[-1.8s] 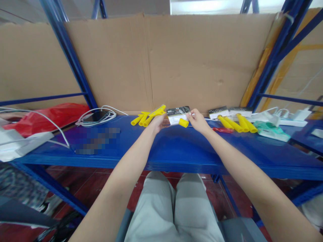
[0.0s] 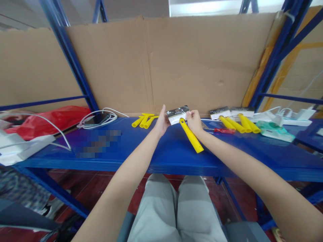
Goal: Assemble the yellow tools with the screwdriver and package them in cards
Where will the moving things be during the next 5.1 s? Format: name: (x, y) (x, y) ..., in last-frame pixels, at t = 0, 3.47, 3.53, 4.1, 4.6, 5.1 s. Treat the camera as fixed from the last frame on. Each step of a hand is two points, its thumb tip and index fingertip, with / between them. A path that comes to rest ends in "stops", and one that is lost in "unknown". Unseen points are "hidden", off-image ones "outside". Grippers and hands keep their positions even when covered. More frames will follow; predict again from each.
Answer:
yellow scraper in black-and-white card: (186, 128) hidden hidden (228, 119) stops
yellow scraper handle: (145, 120) (145, 120) (145, 120) (145, 120) (143, 119) (148, 113)
left hand: (172, 107)/(177, 111) (158, 123)/(158, 121) (157, 124)/(157, 122) (149, 127)/(148, 122) (150, 122)/(146, 123) (142, 116)/(144, 113)

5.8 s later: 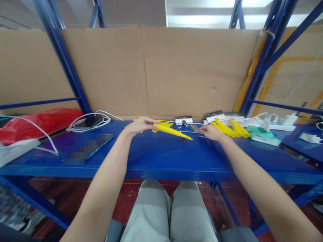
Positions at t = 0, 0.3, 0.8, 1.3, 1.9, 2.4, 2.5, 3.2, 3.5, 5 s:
yellow scraper handle: (172, 131) (170, 139) (165, 139) (165, 139) (166, 138) stops
metal scraper blade: (195, 128) (195, 128) (195, 128) (195, 128) (198, 125) (196, 122) (196, 122) (185, 121) (182, 128) (181, 139)
left hand: (158, 129)/(161, 124) (152, 139)/(159, 133) (152, 144)/(155, 137) (154, 143)/(157, 136) (164, 142)/(164, 134) (167, 142)/(168, 136) (167, 142)/(168, 136) (165, 142)/(164, 140) (170, 142)/(169, 139) (171, 141)/(171, 138)
right hand: (202, 131)/(198, 132) (198, 131)/(196, 132) (194, 131)/(197, 130) (196, 131)/(198, 128) (200, 124)/(201, 125) (197, 124)/(199, 126) (197, 125)/(198, 127) (187, 123)/(189, 122) (184, 124)/(186, 124) (176, 134)/(179, 133)

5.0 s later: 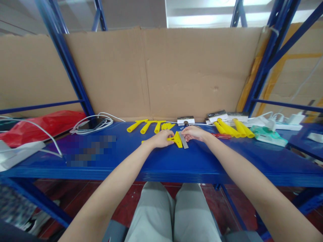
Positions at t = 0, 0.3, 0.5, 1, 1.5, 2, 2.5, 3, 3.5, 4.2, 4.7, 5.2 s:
yellow scraper handle: (171, 139) (170, 139) (170, 139) (172, 140) (174, 140) (173, 138) (167, 135) (168, 135) (168, 136) (169, 136) (167, 140) (141, 142)
metal scraper blade: (184, 140) (181, 140) (182, 140) (182, 139) (182, 140) (182, 138) (174, 133) (175, 134) (175, 134) (176, 135) (174, 139) (175, 141)
left hand: (174, 142)/(173, 139) (174, 142)/(173, 140) (173, 142)/(173, 138) (174, 142)/(181, 141) (174, 141)/(181, 140) (174, 139)/(182, 135) (168, 135)/(174, 130) (169, 135)/(174, 129) (169, 135)/(174, 131) (169, 137)/(175, 133) (167, 142)/(173, 140) (167, 143)/(173, 141)
right hand: (179, 135)/(181, 134) (178, 135)/(180, 136) (178, 135)/(180, 136) (176, 132)/(180, 134) (175, 133)/(179, 135) (175, 130)/(180, 132) (173, 134)/(175, 134) (175, 135)/(176, 135) (175, 136)/(176, 136) (194, 125)/(192, 128) (191, 128)/(188, 129) (173, 128)/(170, 128)

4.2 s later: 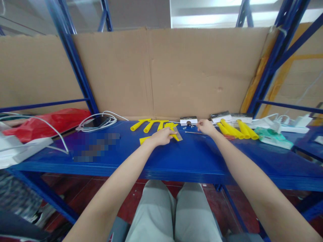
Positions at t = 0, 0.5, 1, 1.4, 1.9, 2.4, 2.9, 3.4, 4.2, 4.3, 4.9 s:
yellow scraper handle: (172, 136) (169, 139) (144, 141) stops
metal scraper blade: (178, 134) (176, 139) stops
small yellow clamp plate: (175, 125) (175, 125) (175, 125) (170, 125) (171, 126) (171, 127) (179, 128) (187, 129) (182, 134) (182, 135) (180, 134)
left hand: (171, 136)/(177, 133) (170, 141)/(175, 139) (170, 142)/(175, 141) (170, 142)/(177, 141) (170, 142)/(177, 141) (170, 142)/(177, 141) (171, 142)/(176, 139) stops
right hand: (197, 125)/(195, 128) (194, 128)/(191, 129) (175, 127)/(172, 128) (174, 128)/(174, 130) unknown

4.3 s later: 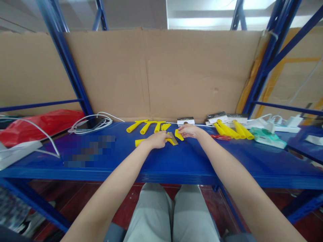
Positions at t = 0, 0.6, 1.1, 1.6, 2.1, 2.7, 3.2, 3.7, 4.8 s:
small yellow clamp plate: (179, 136) (177, 135) (176, 136) (176, 135) (176, 136) (173, 137) (173, 139) (174, 137) (177, 136)
right hand: (178, 133)/(176, 130) (175, 133)/(175, 130) (175, 133)/(175, 130) (175, 133)/(175, 131) (174, 133)/(175, 130) (172, 135)/(173, 133) (170, 137)/(172, 134) (175, 131)/(177, 130) (176, 133)/(177, 132)

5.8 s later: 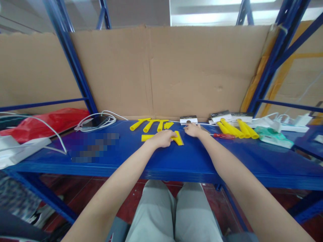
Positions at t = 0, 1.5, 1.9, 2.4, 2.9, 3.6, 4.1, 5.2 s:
small yellow clamp plate: (179, 138) (181, 138) (181, 138) (182, 138) (183, 140) (183, 138) (180, 137) (178, 131)
left hand: (172, 139)/(177, 138) (174, 138)/(179, 137) (173, 138)/(179, 136) (173, 138)/(180, 136) (175, 140)/(180, 138) (175, 139)/(180, 137) (173, 139)/(179, 131) (171, 133)/(177, 129)
right hand: (185, 128)/(183, 131) (179, 131)/(179, 130) (179, 131)/(179, 131) (179, 132)/(179, 131) (180, 135)/(182, 131) (179, 131)/(181, 129) (179, 135)/(176, 125) (191, 128)/(187, 126)

